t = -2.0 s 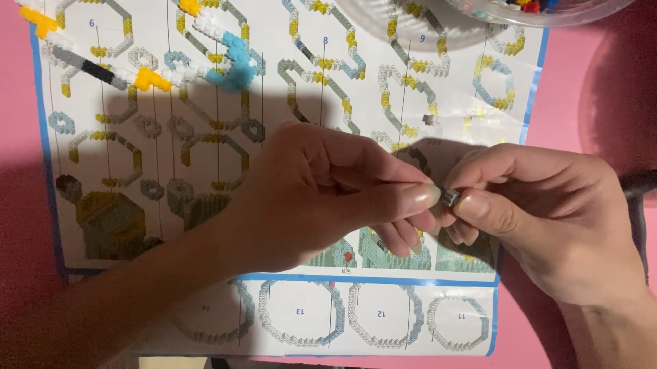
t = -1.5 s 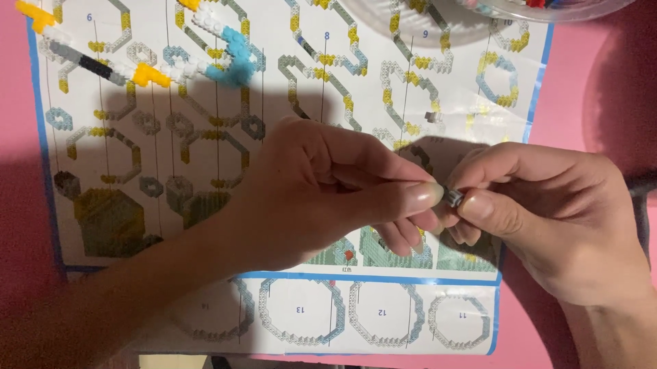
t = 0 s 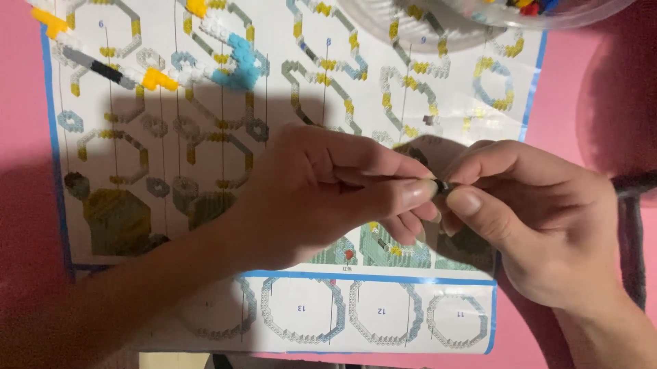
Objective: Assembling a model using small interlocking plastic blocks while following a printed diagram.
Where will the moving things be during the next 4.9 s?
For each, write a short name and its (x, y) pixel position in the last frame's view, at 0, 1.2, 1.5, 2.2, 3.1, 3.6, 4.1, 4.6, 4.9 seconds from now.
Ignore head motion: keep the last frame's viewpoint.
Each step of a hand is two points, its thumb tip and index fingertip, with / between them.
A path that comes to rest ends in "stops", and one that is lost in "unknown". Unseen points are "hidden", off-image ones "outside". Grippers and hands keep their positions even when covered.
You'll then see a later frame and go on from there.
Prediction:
short strip of black blocks: (438, 187) (466, 215) (464, 211) (464, 223) (463, 208) (447, 149) (477, 125) (448, 156) (452, 153)
small grey block: (449, 188) (488, 223) (497, 222) (492, 232) (495, 215) (478, 158) (503, 132) (472, 164) (474, 157)
left hand: (414, 193)/(434, 181) (416, 204)/(446, 204) (439, 229)/(452, 197) (443, 228)/(444, 211) (437, 207)/(443, 199) (413, 160)/(422, 156) (410, 142)/(420, 122) (395, 124)/(399, 136) (392, 124)/(397, 141)
right hand: (458, 198)/(456, 191) (458, 226)/(466, 206) (465, 224)/(475, 202) (459, 231)/(468, 210) (456, 218)/(471, 196) (451, 181)/(484, 142) (482, 142)/(492, 132) (451, 178)/(465, 154) (450, 186)/(466, 151)

